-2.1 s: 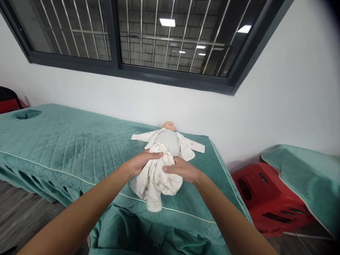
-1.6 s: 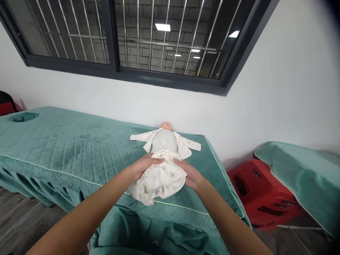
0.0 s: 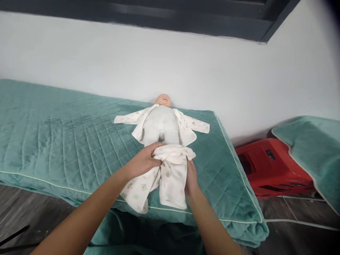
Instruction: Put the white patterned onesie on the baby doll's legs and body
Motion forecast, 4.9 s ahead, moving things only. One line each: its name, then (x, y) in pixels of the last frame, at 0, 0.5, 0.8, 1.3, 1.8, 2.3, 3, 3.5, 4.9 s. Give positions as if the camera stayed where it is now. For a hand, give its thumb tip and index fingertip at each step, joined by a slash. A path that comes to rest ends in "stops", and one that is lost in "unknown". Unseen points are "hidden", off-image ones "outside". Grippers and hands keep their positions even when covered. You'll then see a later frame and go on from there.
white patterned onesie pants: (162, 174) (155, 160) (149, 158) (151, 155) (150, 158) (148, 155) (150, 153) (146, 151) (154, 176)
left hand: (164, 164)/(171, 147) (164, 140)/(164, 135) (158, 138)/(159, 136) (152, 133)/(151, 132) (152, 146)/(155, 138) (149, 128)/(149, 130) (151, 147)/(155, 136) (148, 131)/(148, 129) (138, 179)/(139, 177)
right hand: (182, 156)/(173, 152) (177, 139)/(179, 133) (158, 142)/(159, 137) (157, 136)/(156, 132) (159, 128)/(154, 128) (145, 141)/(144, 138) (155, 129)/(151, 126) (147, 149)/(142, 141) (154, 158)/(155, 160)

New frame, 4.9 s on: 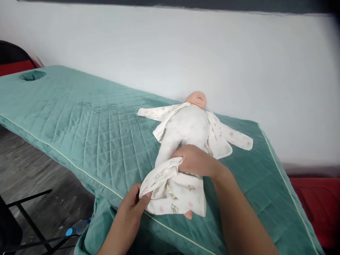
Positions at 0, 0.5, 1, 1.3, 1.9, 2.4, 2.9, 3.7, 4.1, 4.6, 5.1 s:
white patterned onesie pants: (173, 190) (174, 184) (171, 166) (176, 164) (183, 164) (182, 161) (181, 161) (181, 162) (187, 162) (184, 164) (184, 163)
left hand: (154, 188)/(154, 184) (155, 178)/(155, 174) (156, 140)/(161, 137) (162, 142)/(169, 137) (188, 125)/(181, 135) (184, 119)/(177, 125) (177, 119)/(172, 124) (173, 129)/(175, 129) (178, 129)/(183, 126) (174, 136)/(185, 126) (173, 135)/(180, 130)
right hand: (176, 166)/(177, 169) (176, 164)/(173, 164) (177, 154)/(174, 154) (189, 147)/(188, 146) (198, 130)/(199, 131) (201, 132)/(201, 131) (211, 132)/(211, 132) (208, 144)/(207, 139) (210, 137)/(211, 134) (209, 144)/(208, 140) (208, 144)/(203, 140)

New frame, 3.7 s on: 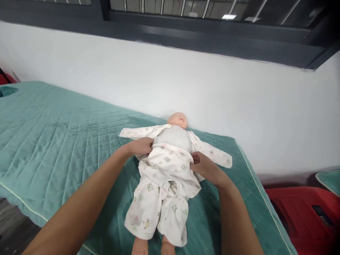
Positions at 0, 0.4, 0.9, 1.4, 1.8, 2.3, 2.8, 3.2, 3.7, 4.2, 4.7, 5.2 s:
white patterned onesie pants: (164, 188) (169, 188) (167, 191) (166, 190) (166, 186) (165, 186) (166, 186) (163, 186) (162, 186) (162, 187) (162, 184) (165, 180)
left hand: (155, 152)/(156, 151) (160, 151)/(165, 147) (155, 160)/(166, 147) (154, 158)/(162, 151) (156, 154)/(164, 145) (160, 155)/(165, 145) (163, 144)/(167, 144) (159, 145)/(161, 147) (153, 141)/(154, 138) (161, 146)/(160, 144) (166, 139)/(161, 140) (162, 134)/(160, 138)
right hand: (190, 165)/(188, 159) (191, 159)/(191, 155) (190, 165)/(190, 160) (189, 165)/(185, 161) (189, 159)/(183, 152) (185, 162)/(181, 152) (187, 158)/(183, 152) (186, 158)/(182, 152) unknown

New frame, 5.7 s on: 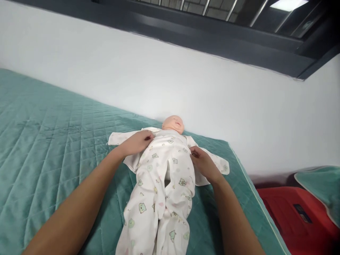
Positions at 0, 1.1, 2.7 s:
left hand: (153, 139)/(153, 143) (151, 148)/(151, 145) (150, 177)/(151, 176)
right hand: (188, 154)/(188, 155) (188, 161)/(187, 163) (192, 205)/(185, 198)

